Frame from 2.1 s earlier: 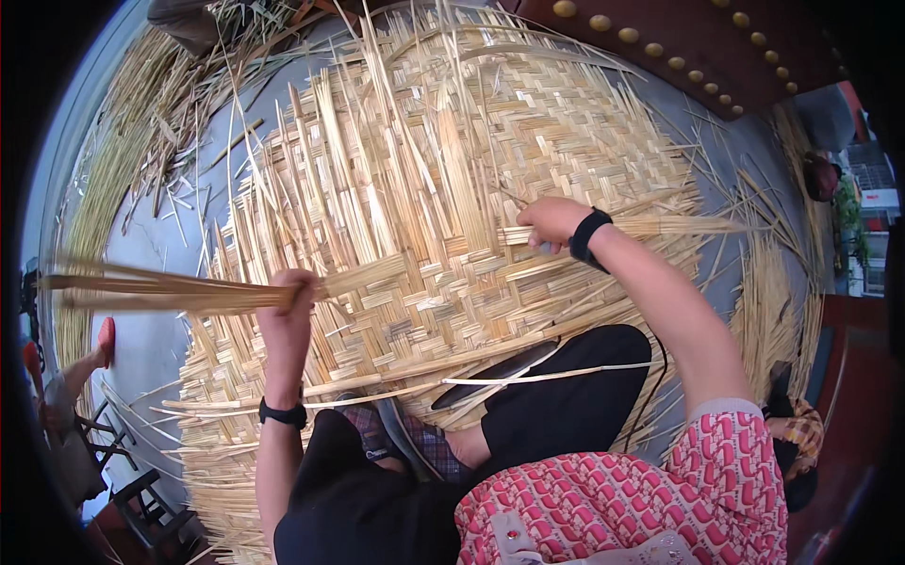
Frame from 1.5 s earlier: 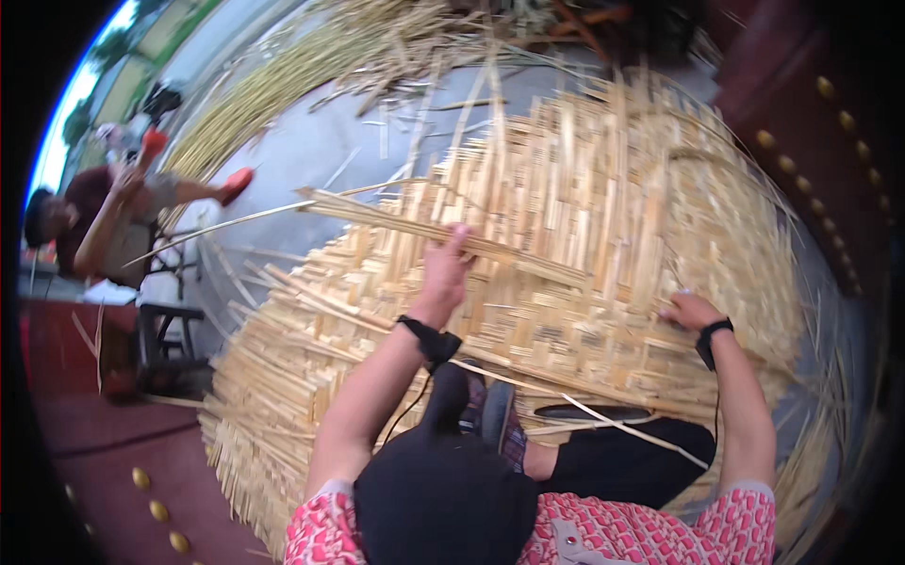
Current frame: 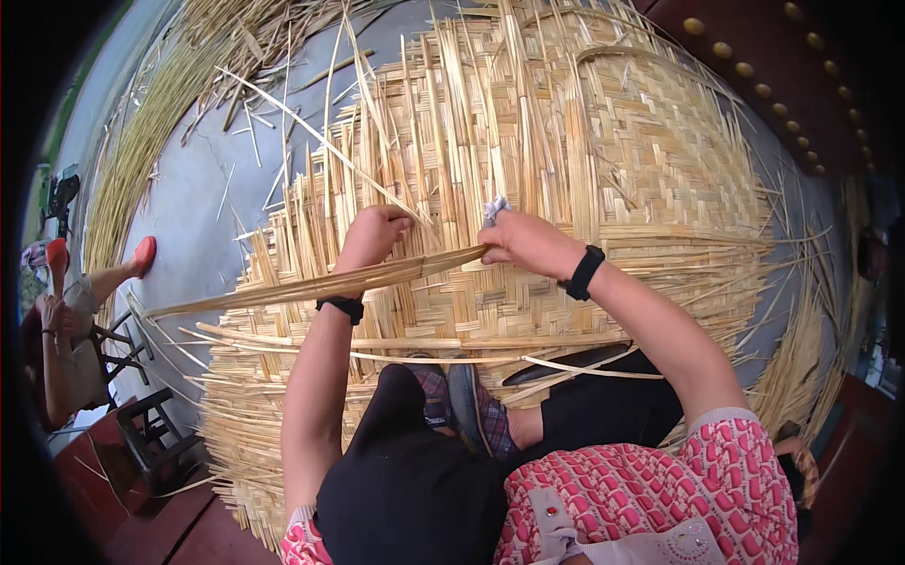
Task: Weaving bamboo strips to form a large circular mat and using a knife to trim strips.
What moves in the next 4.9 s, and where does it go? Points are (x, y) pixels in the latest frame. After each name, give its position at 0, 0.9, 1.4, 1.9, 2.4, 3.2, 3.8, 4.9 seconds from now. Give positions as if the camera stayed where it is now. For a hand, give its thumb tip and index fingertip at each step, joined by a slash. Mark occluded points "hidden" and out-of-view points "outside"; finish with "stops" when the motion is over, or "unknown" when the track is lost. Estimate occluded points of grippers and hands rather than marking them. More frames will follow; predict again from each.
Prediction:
bunch of flat bamboo strips: (368, 277) (495, 113) (331, 254) (333, 370) (374, 177) (284, 283) (315, 357) (266, 265)
left hand: (409, 221)/(408, 222) (465, 162)/(464, 162) (320, 252)/(321, 245) (386, 226)/(368, 221) (378, 236)/(379, 224) (317, 280)/(313, 270) (310, 225)/(313, 230) (261, 281)/(251, 264)
right hand: (488, 261)/(493, 250) (500, 236)/(502, 236) (513, 219)/(507, 201) (414, 287)/(414, 273) (413, 253)/(420, 247) (368, 256)/(359, 235) (361, 281)/(354, 272) (352, 247)/(353, 241)

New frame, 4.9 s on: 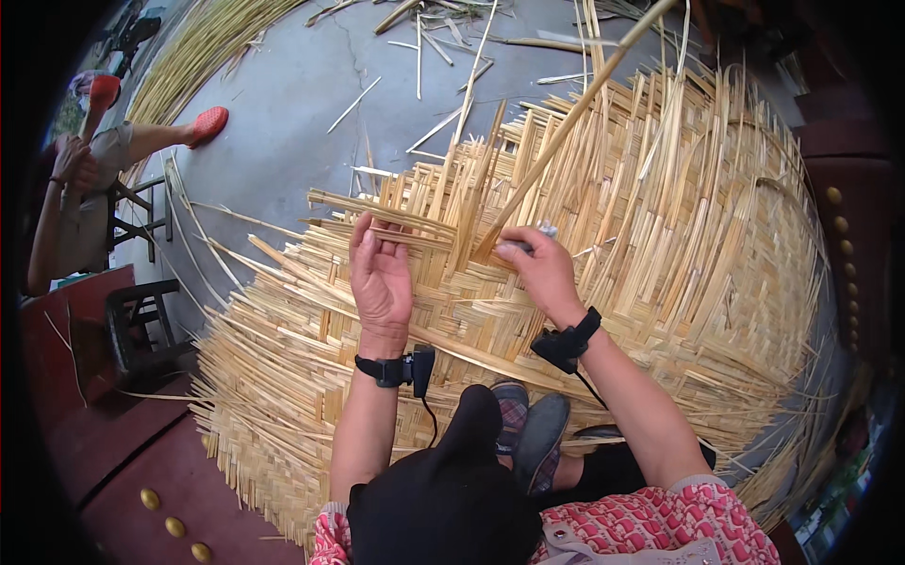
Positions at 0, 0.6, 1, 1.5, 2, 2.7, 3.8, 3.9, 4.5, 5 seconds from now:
bunch of flat bamboo strips: (387, 222) (376, 295) (422, 186) (361, 186) (360, 215) hidden hidden hidden hidden hidden
left hand: (375, 237)/(367, 210) (400, 201)/(405, 195) (410, 216)/(413, 215) (381, 201)/(385, 182) (367, 207)/(362, 197) (485, 254)/(471, 211) (505, 386)/(514, 364) (506, 433)/(516, 416) (397, 343)/(398, 332) (412, 329)/(413, 330)
right hand: (501, 252)/(500, 243) (427, 276)/(428, 267) (437, 249)/(443, 247) (440, 206)/(448, 189) (507, 291)/(508, 251) (579, 454)/(578, 435) (604, 395)/(605, 381) (608, 394)/(610, 385) (614, 371)/(617, 363) (629, 378)/(626, 364)

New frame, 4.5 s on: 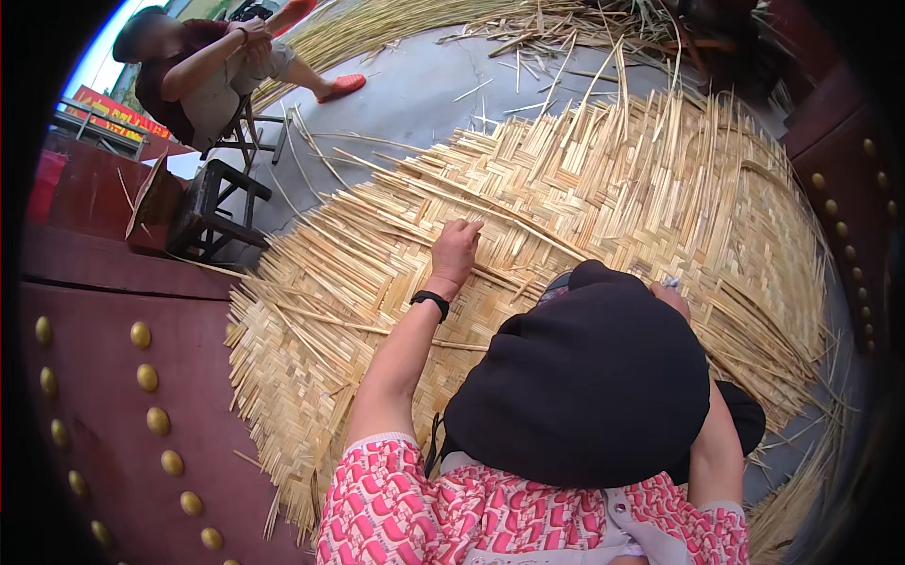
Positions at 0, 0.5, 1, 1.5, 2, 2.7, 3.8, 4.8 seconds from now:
long thin bamboo strip: hidden (609, 219) (618, 276) (648, 251) (755, 238) (674, 219) (724, 269) (724, 231)
left hand: (478, 238)/(482, 226) (499, 209)/(502, 205) (485, 252)/(487, 244) (510, 261)/(512, 246) (622, 36)/(668, 46) (678, 211)/(678, 200) (668, 209)/(666, 198) (703, 182)/(706, 209)
right hand: (650, 301)/(651, 295) (663, 293)/(659, 280) (624, 311)/(621, 309) (700, 249)/(697, 241) (830, 316)/(831, 299) (696, 301)/(692, 302) (715, 250)/(725, 244) (722, 225)/(712, 220)

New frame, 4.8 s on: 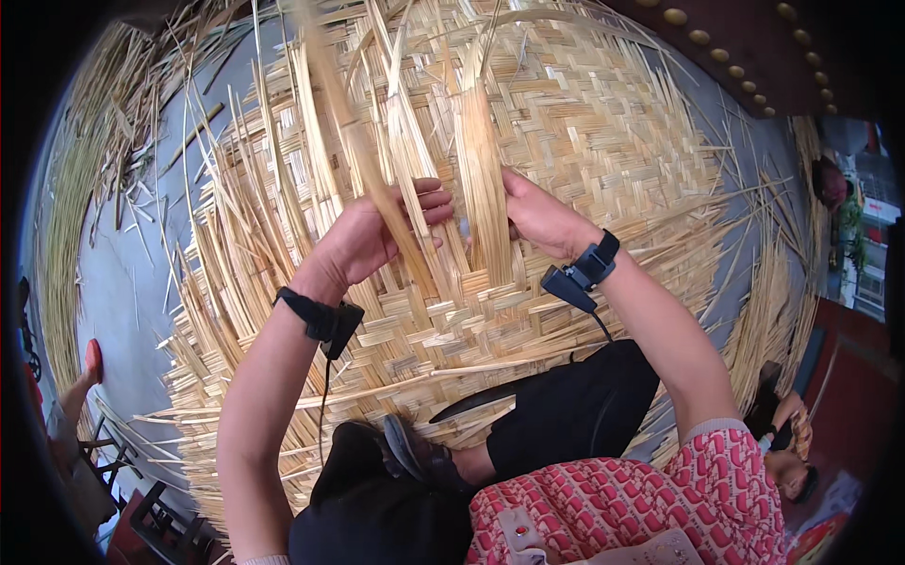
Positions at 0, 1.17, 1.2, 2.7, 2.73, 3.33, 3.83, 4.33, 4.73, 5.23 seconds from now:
long thin bamboo strip: (488, 191) (323, 285) (323, 278) (312, 293) (319, 286) (292, 309) (247, 325) (409, 129) (358, 135) (247, 322)
left hand: (395, 167)/(437, 182) (166, 309)/(162, 287) (175, 304)/(173, 283) (272, 305)/(271, 297) (280, 296)/(279, 289) (266, 328)/(252, 293) (315, 214)/(338, 232) (321, 226)/(356, 238) (345, 238)/(366, 230) (284, 313)/(282, 301)
right hand: (477, 192)/(460, 182) (463, 235)/(474, 226) (474, 234)/(485, 225) (509, 230)/(519, 222) (517, 231)/(525, 223) (516, 216)/(525, 205) (411, 289)/(412, 281) (412, 268)/(423, 260) (401, 272)/(393, 263) (431, 288)/(393, 272)

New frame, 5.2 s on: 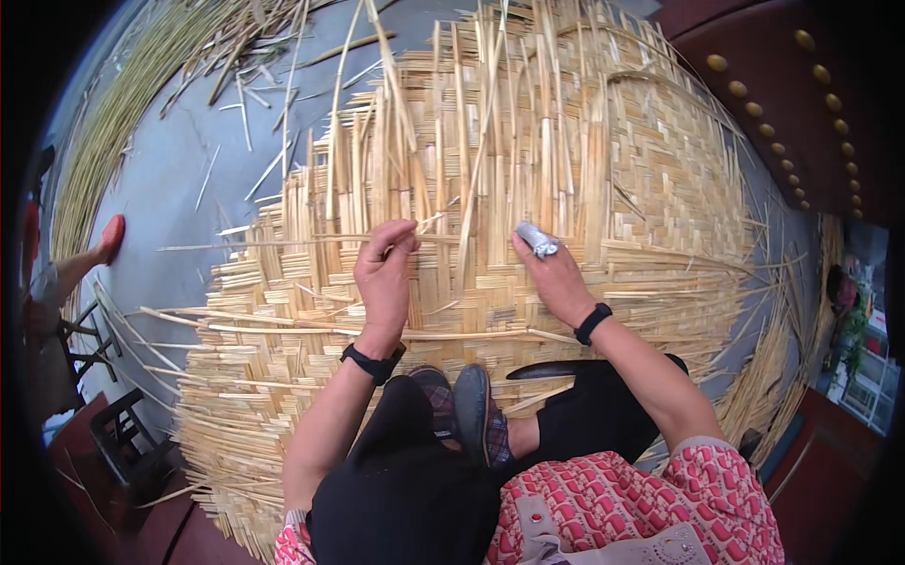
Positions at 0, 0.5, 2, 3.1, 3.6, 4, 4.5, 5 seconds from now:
long thin bamboo strip: (346, 239) (363, 231) (302, 286) (379, 148) (338, 238) (292, 234) (287, 189) (291, 169)
left hand: (401, 240)/(404, 228) (378, 267)/(390, 266) (401, 220)/(403, 194) (387, 219)/(390, 189) (332, 234)/(326, 211) (280, 214)/(286, 206) (381, 218)/(377, 203) (392, 213)/(387, 202)
right hand: (536, 261)/(512, 237) (425, 167)/(430, 141) (435, 254)/(433, 244) (428, 240)/(426, 232) (414, 235)/(416, 228) (419, 231)/(421, 223) (423, 226)/(427, 219) (426, 228)/(428, 221)

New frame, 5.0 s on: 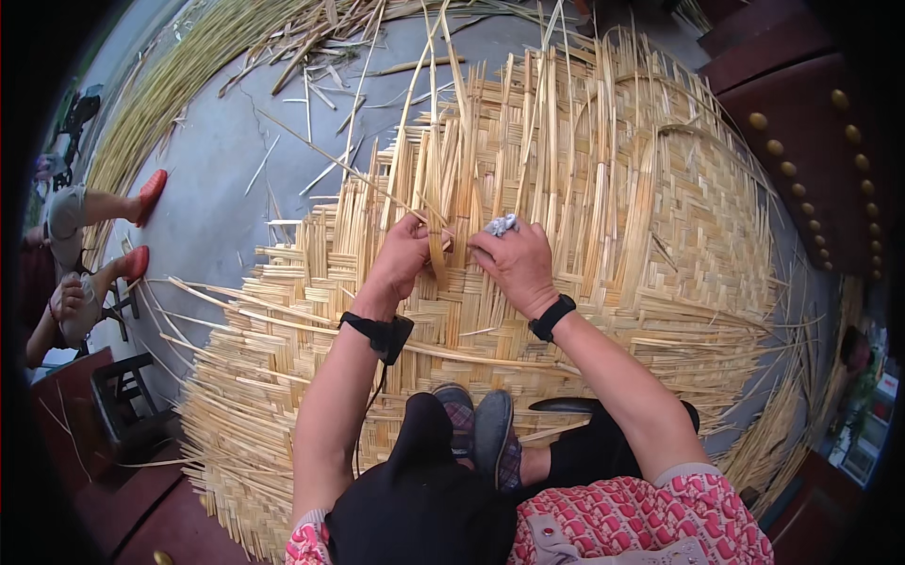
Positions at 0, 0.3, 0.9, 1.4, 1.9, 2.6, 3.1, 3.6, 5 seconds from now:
long thin bamboo strip: (353, 172) (354, 181) (479, 311) (299, 281) (297, 281) (306, 230) (461, 118) (307, 226) (310, 339)
left hand: (448, 232)/(444, 221) (449, 233)/(445, 223) (428, 256)/(426, 254) (365, 244)/(362, 229) (351, 260)/(348, 254) (386, 249)/(397, 222) (404, 243)/(407, 222) (364, 229)/(366, 213) (326, 238)/(323, 220)
right hand: (479, 252)/(483, 246) (475, 250)/(483, 244) (492, 286)/(475, 259) (426, 269)/(427, 261) (372, 220)/(390, 197) (428, 273)/(423, 265) (440, 254)/(445, 251) (424, 253)/(423, 251) (372, 283)/(355, 281)

